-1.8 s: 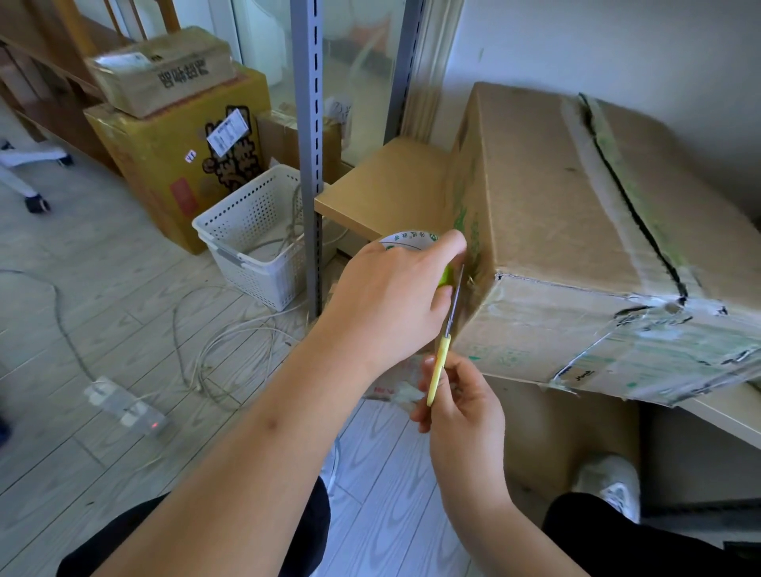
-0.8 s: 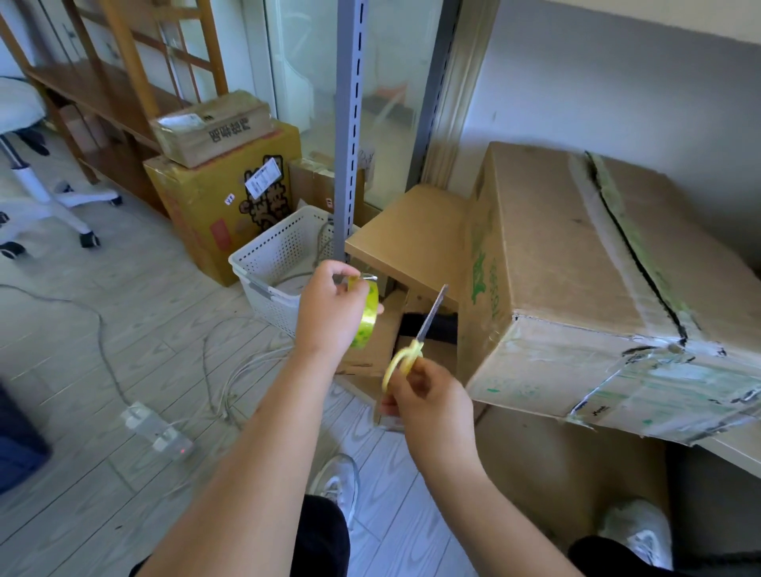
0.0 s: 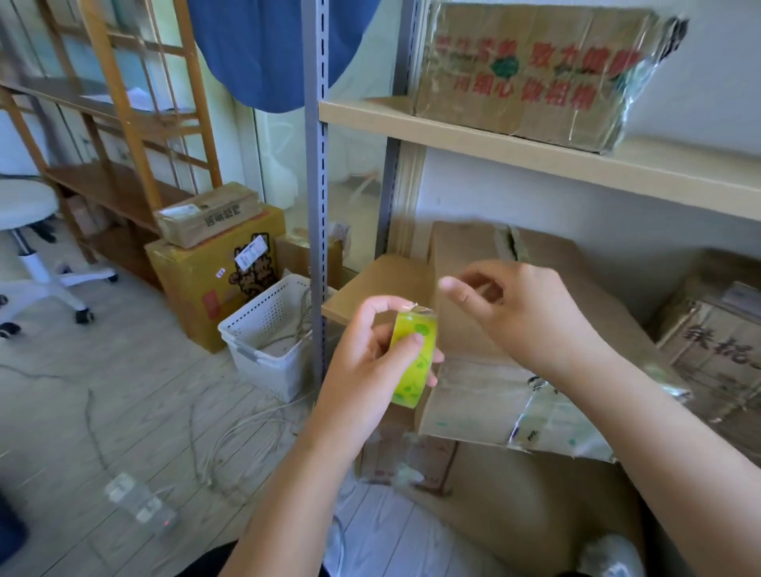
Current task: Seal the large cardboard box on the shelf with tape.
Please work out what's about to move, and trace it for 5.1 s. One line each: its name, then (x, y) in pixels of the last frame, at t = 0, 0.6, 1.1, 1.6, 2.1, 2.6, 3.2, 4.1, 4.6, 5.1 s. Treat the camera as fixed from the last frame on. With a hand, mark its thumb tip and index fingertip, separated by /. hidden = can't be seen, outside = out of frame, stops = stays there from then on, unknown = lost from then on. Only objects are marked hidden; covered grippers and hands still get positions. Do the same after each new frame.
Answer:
large brown cardboard box: (535, 351) (535, 351) (535, 351) (535, 351) (530, 329) (514, 329) (516, 330) (495, 326) stops
yellow-green tape roll: (411, 357) (658, 345) (741, 280) (740, 279) (740, 279) (740, 279) (740, 279) (740, 279) (739, 291) (731, 282)
yellow-handled scissors: (445, 344) (500, 310) stops
left hand: (414, 338)/(412, 315) (738, 271)/(648, 253) outside (455, 395)/(423, 380) (440, 362)/(429, 355) (464, 361)/(433, 364) (483, 371)/(417, 308) (547, 270)/(550, 260) (560, 285)/(541, 269) (520, 286)/(527, 261)
right hand: (442, 283)/(459, 297) outside outside (550, 390)/(548, 341) (521, 386)/(542, 315) (595, 405)/(627, 418) (638, 385)/(676, 336) outside outside outside

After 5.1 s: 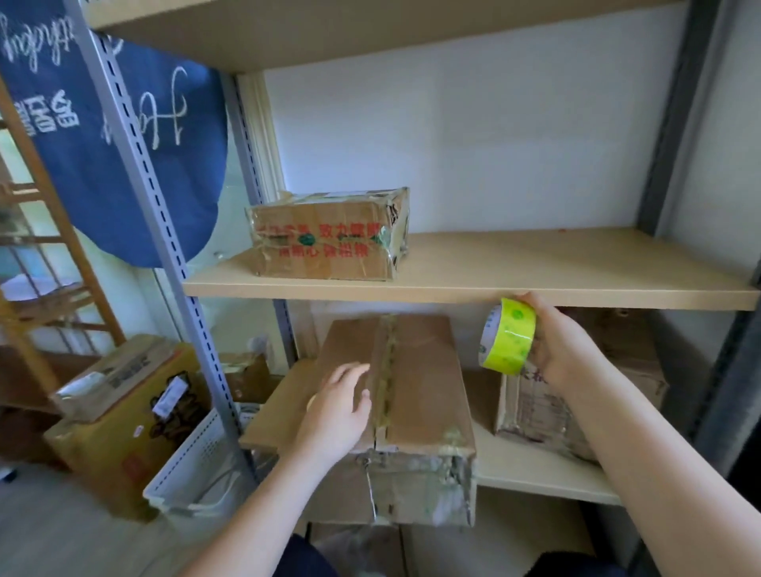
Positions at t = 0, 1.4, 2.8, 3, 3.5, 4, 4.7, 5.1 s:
yellow-green tape roll: (507, 337) (394, 445) (379, 510) (379, 513) (380, 509) (388, 498) (387, 553) (389, 528)
left hand: (367, 388)/(372, 364) (394, 432)/(401, 438) (370, 500)/(386, 506) (369, 502)/(383, 513) (372, 500)/(385, 513) (376, 493)/(395, 512) (381, 538)/(389, 552) (382, 506)/(392, 515)
right hand: (509, 294)/(501, 306) (386, 356)/(383, 366) (368, 406)/(374, 411) (374, 407)/(387, 403) (363, 394)/(385, 372) (372, 434)/(368, 403) (363, 437)/(360, 391) (365, 442)/(361, 392)

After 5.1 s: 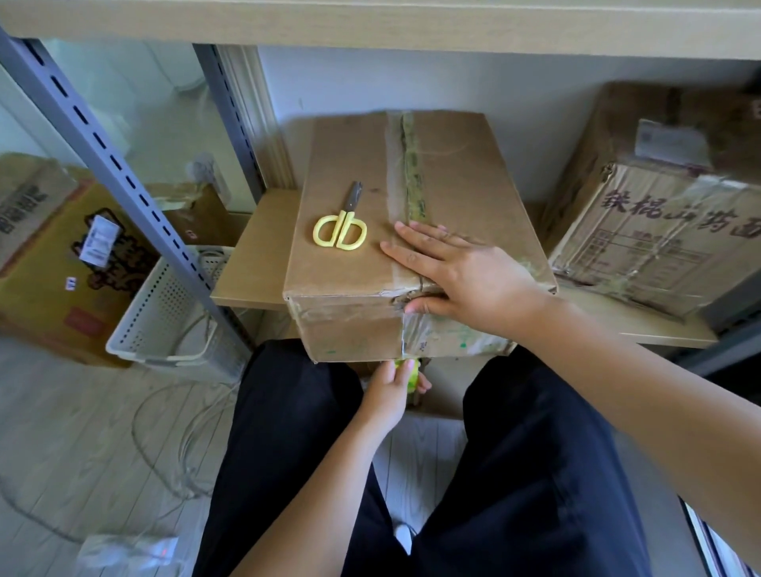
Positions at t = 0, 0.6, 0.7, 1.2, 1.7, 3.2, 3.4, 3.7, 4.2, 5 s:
large brown cardboard box: (414, 236) (414, 236) (414, 236) (414, 236) (434, 230) (464, 222) (478, 156) (457, 138) (438, 160) (430, 196)
yellow-green tape roll: (408, 376) (403, 383) (404, 383) (408, 375) (417, 380) (410, 356) (423, 388) (437, 363) (417, 371) (452, 416)
yellow-handled scissors: (345, 218) (338, 199) (335, 200) (559, 221) hidden hidden hidden hidden hidden hidden
left hand: (406, 362)/(420, 371) (403, 371)/(401, 359) (405, 370)/(403, 360) (394, 359)/(395, 353) (414, 367)/(415, 353) (390, 312)/(406, 334) (401, 390)/(396, 427) (438, 380)/(419, 405) (407, 384)/(392, 396) (483, 401)/(493, 391)
right hand: (406, 307)/(390, 237) (331, 291)/(333, 209) (313, 292)/(324, 231) (579, 256)/(570, 244) (520, 298)/(511, 299) (403, 235)/(340, 115) (402, 239)/(343, 106) (397, 281)/(358, 122) (358, 276)/(349, 99) (352, 301)/(335, 74)

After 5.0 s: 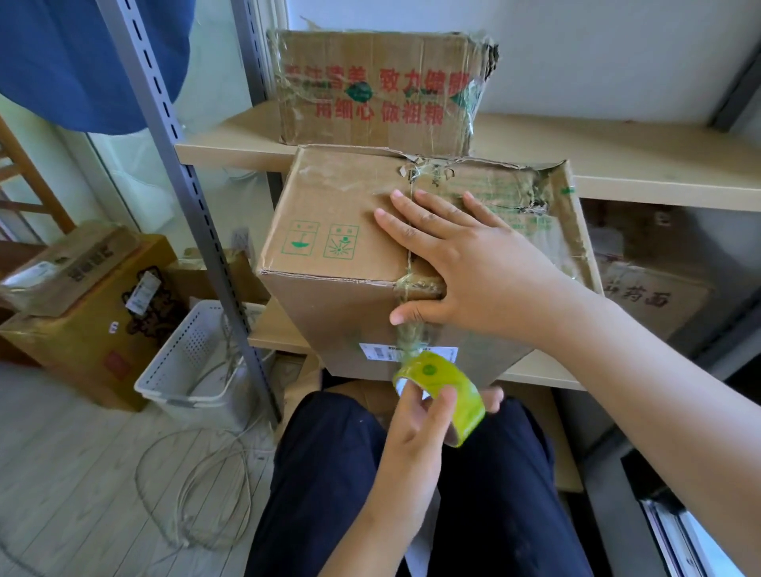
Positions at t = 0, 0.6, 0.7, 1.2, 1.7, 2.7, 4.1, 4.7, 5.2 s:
large brown cardboard box: (426, 262) (428, 266) (427, 270) (420, 273) (416, 273) (422, 371) (390, 310) (393, 313) (371, 299)
yellow-green tape roll: (439, 397) (416, 395) (411, 393) (394, 432) (409, 405) (354, 497) (322, 313) (240, 353) (284, 365)
left hand: (456, 381)/(466, 386) (421, 364)/(431, 413) (431, 392)/(436, 417) (411, 429)/(413, 450) (420, 362)/(418, 392) (378, 444)/(367, 424) (304, 324)/(311, 325) (263, 321)/(228, 350) (290, 337)/(300, 355)
right hand: (386, 312)/(381, 205) (389, 299)/(379, 204) (388, 300)/(377, 204) (388, 298)/(380, 203) (389, 301)/(388, 203) (415, 291)/(485, 208) (434, 245)/(461, 232) (339, 279)/(355, 253) (291, 320)/(311, 274)

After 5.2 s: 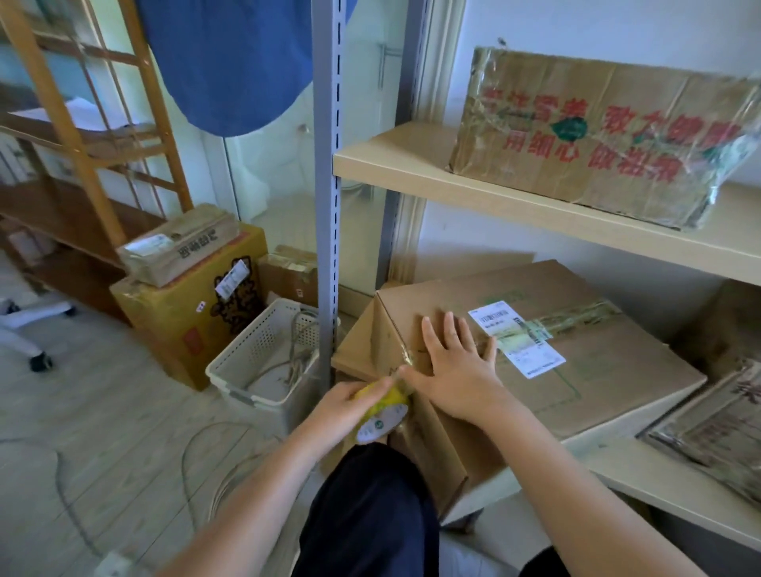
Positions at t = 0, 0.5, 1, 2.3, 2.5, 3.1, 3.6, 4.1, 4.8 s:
large brown cardboard box: (523, 375) (524, 375) (522, 368) (475, 375) (497, 389) (625, 455) (686, 483) (611, 450) (747, 548)
yellow-green tape roll: (380, 412) (361, 433) (352, 446) (348, 392) (352, 400) (484, 432) (700, 557) (512, 536) outside
left hand: (394, 382)/(398, 402) (350, 435)/(344, 422) (332, 435)/(335, 422) (350, 405)/(362, 399) (345, 416)/(362, 410) (472, 440)/(464, 424) outside/(684, 500) (574, 454)/(500, 463) outside
right hand: (399, 362)/(426, 313) (395, 366)/(428, 307) (399, 364)/(427, 305) (460, 261)/(428, 237) (495, 277)/(465, 220) (704, 340)/(670, 295) (634, 348)/(652, 245) (531, 334)/(557, 229) outside

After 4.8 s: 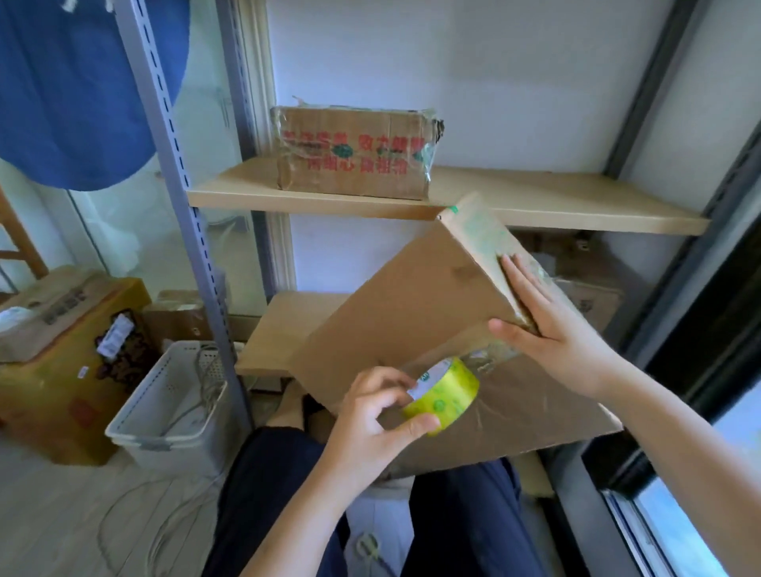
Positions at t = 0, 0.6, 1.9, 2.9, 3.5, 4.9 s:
large brown cardboard box: (452, 345) (403, 359) (422, 344) (418, 329) (382, 338) (350, 328)
yellow-green tape roll: (440, 395) (449, 370) (363, 384) (271, 381) (259, 384) (235, 342)
left hand: (439, 416)/(421, 415) (474, 350)/(436, 358) (374, 370)/(351, 370) (294, 365)/(264, 379) (276, 377)/(288, 372) (328, 510)/(329, 516)
right hand: (489, 320)/(502, 251) (511, 340)/(519, 325) (405, 318)/(417, 283) (365, 314)/(386, 280) (450, 288)/(482, 291) (380, 518)/(382, 521)

